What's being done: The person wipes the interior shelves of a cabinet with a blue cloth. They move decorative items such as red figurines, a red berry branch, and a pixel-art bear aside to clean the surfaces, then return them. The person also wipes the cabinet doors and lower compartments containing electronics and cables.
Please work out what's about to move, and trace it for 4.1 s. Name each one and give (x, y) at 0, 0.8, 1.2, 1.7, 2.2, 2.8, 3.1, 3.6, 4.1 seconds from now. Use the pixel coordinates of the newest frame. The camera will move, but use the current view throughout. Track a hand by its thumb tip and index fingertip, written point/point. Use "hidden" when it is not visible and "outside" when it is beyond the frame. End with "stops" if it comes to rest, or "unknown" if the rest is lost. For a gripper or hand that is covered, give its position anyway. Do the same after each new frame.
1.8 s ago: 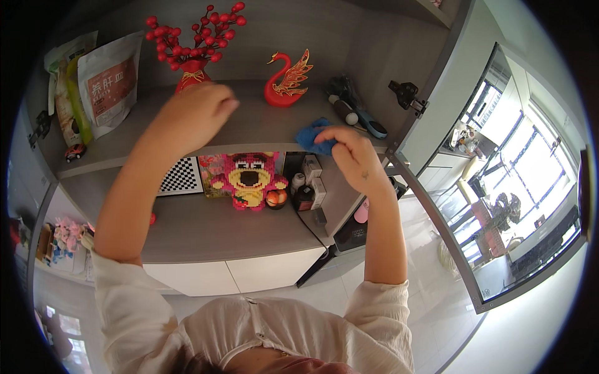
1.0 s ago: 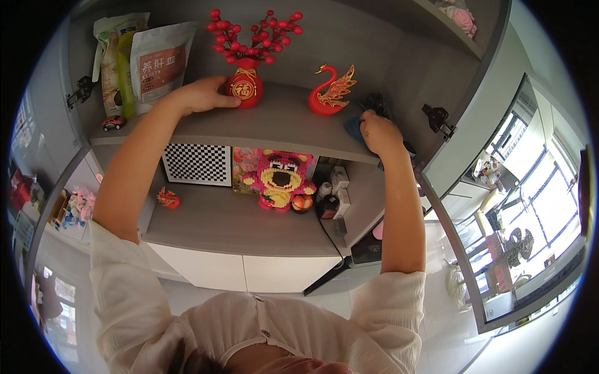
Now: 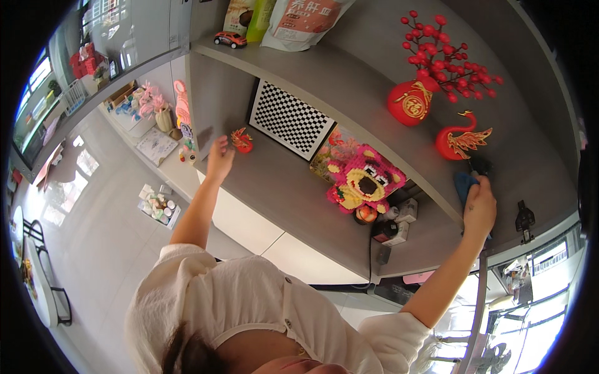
blue cloth: (464, 185) (465, 189) (461, 186) (460, 183) (459, 184) (461, 188) (390, 140) (408, 163) (556, 72)
red swan figurine with gold wings: (242, 142) (241, 146) (261, 89) (359, 61) (358, 67) stops
left hand: (232, 147)/(225, 138) (236, 145)/(235, 142) (239, 72)/(243, 51) (360, 47)/(357, 47) (354, 57)/(353, 55) (307, 72)/(315, 39) (290, 110)/(291, 75) (297, 114)/(295, 76) (296, 114)/(293, 76)
right hand: (479, 184)/(478, 178) (479, 189)/(480, 182) (477, 186)/(477, 179) (476, 184)/(475, 180) (475, 184)/(474, 181) (477, 188)/(476, 186) (402, 154)/(409, 149) (417, 181)/(423, 151) unknown

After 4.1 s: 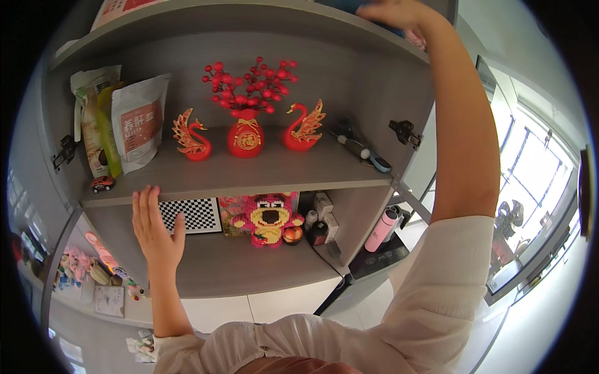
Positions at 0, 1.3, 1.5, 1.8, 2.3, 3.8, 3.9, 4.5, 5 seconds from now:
blue cloth: (344, 5) hidden hidden hidden hidden (357, 15) (370, 22) (412, 43) outside
right hand: (371, 1)/outside (284, 12)/(291, 15) (243, 4)/(248, 11) (298, 14)/(302, 18) (283, 10)/(293, 15) (330, 5)/(337, 9) (345, 9)/(352, 14) (396, 25)/(397, 30) outside

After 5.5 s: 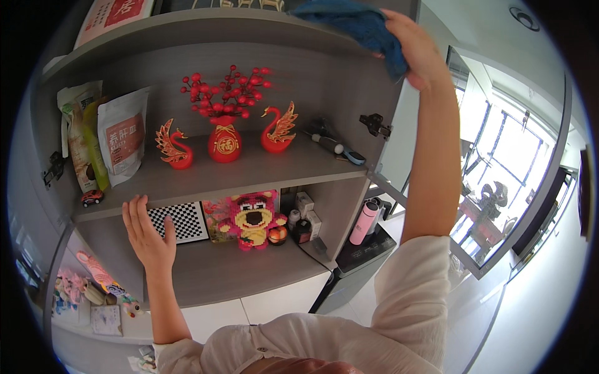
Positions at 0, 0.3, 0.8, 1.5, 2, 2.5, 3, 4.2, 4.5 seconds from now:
blue cloth: (360, 28) (324, 145) (273, 233) (273, 261) (285, 274) (256, 265) (256, 281) (253, 280) (238, 284)
left hand: (162, 217)/(144, 196) (173, 221)/(153, 199) (241, 231)/(269, 224) (234, 268)/(227, 259) (245, 270)/(243, 261) (219, 288)/(223, 277) (223, 288)/(217, 283) (234, 297)/(237, 302) (223, 296)/(238, 303)
right hand: (388, 24)/(371, 16) (353, 107)/(335, 98) (299, 207)/(292, 202) (290, 235)/(283, 232) (286, 243)/(279, 237) (301, 267)/(297, 259) (288, 264)/(292, 255) (279, 267)/(282, 261) (251, 289)/(248, 277)

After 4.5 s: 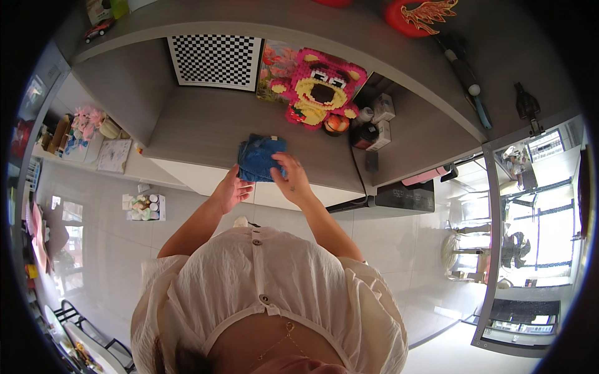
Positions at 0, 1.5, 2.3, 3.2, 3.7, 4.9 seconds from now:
blue cloth: (260, 158) (467, 131) (397, 238) (466, 292) (458, 318) (296, 179)
gray-framed glass cabinet door: (535, 238) (535, 238) (535, 238) (535, 238) (556, 229) hidden
left hand: (238, 164)/(250, 177) (246, 169)/(250, 171) (65, 228)/(61, 214) unknown
right hand: (273, 171)/(275, 156) (443, 141)/(471, 126) (407, 239)/(421, 212) (476, 301)/(482, 295) (466, 335)/(476, 323) (292, 159)/(339, 151)

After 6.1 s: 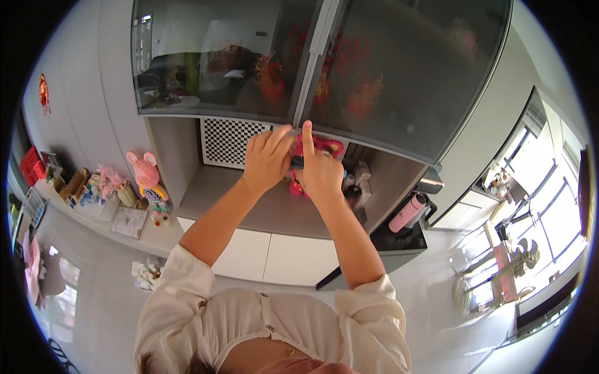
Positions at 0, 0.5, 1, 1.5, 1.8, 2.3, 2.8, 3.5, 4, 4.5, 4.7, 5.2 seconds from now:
blue cloth: (298, 164) (330, 166) (240, 143) (247, 266) (269, 287) (315, 284) (276, 261) (212, 296) (179, 223) (178, 252) (179, 223) (222, 264)
gray-framed glass cabinet door: (223, 56) (219, 79) (219, 79) (219, 79) (219, 79) hidden hidden hidden hidden hidden hidden hidden
gray-framed glass cabinet door: (402, 70) (396, 94) (396, 94) (396, 94) (396, 94) hidden hidden hidden hidden hidden hidden hidden
white cabinet door: (241, 254) (241, 254) (241, 254) (241, 254) (241, 254) (230, 245) (222, 250) (192, 255) (190, 275) (190, 282) (190, 275) (186, 271)
left hand: (285, 151)/(292, 137) (272, 182)/(278, 168) (234, 236)/(234, 222) (230, 263)/(235, 254) (257, 272)/(261, 269) (242, 244)/(239, 229) (231, 265)/(236, 248) (206, 303)/(200, 283) (196, 315)/(179, 305) (198, 313)/(185, 308) (197, 312)/(187, 309) (190, 310)/(184, 312)
right hand: (303, 172)/(311, 124) (341, 162)/(359, 133) (248, 147)/(248, 139) (256, 261)/(252, 254) (276, 286)/(270, 282) (318, 285)/(319, 281) (280, 271)/(282, 258) (224, 309)/(213, 306) (187, 226)/(179, 221) (187, 260)/(179, 257) (185, 229)/(177, 219) (224, 257)/(222, 256)

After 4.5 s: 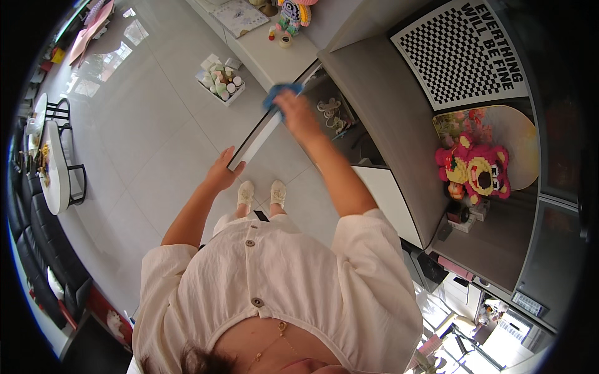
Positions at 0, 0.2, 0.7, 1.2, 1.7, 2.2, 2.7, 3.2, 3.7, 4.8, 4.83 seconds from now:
blue cloth: (281, 94) (307, 64) (310, 136) (371, 132) (311, 153) (358, 118) (372, 141) (371, 151) (366, 181) (418, 241) (413, 244)
white cabinet door: (263, 129) (271, 123) (263, 117) (247, 109) (242, 102) (241, 100) (241, 101) (257, 110) (255, 112) (282, 127) (282, 127)
white cabinet door: (388, 198) (388, 198) (388, 198) (388, 198) (388, 198) (388, 198) (388, 198) (388, 198) (365, 198) (362, 226) (362, 226)
left hand: (242, 164)/(233, 147) (242, 163)/(234, 149) (238, 156)/(229, 149) (237, 157)/(231, 148) (229, 147)/(224, 138) (227, 149)/(224, 139) (225, 145)/(222, 137) (224, 144)/(216, 142) (215, 133)/(207, 126) (325, 223)/(330, 208) (325, 223)/(330, 208)
right hand: (285, 111)/(277, 101) (308, 75)/(309, 58) (320, 134)/(318, 129) (367, 136)/(376, 133) (324, 146)/(322, 146) (349, 124)/(354, 115) (368, 146)/(374, 142) (371, 163)/(373, 158) (373, 180)/(385, 159) (403, 249)/(413, 241) (399, 246)/(409, 239)

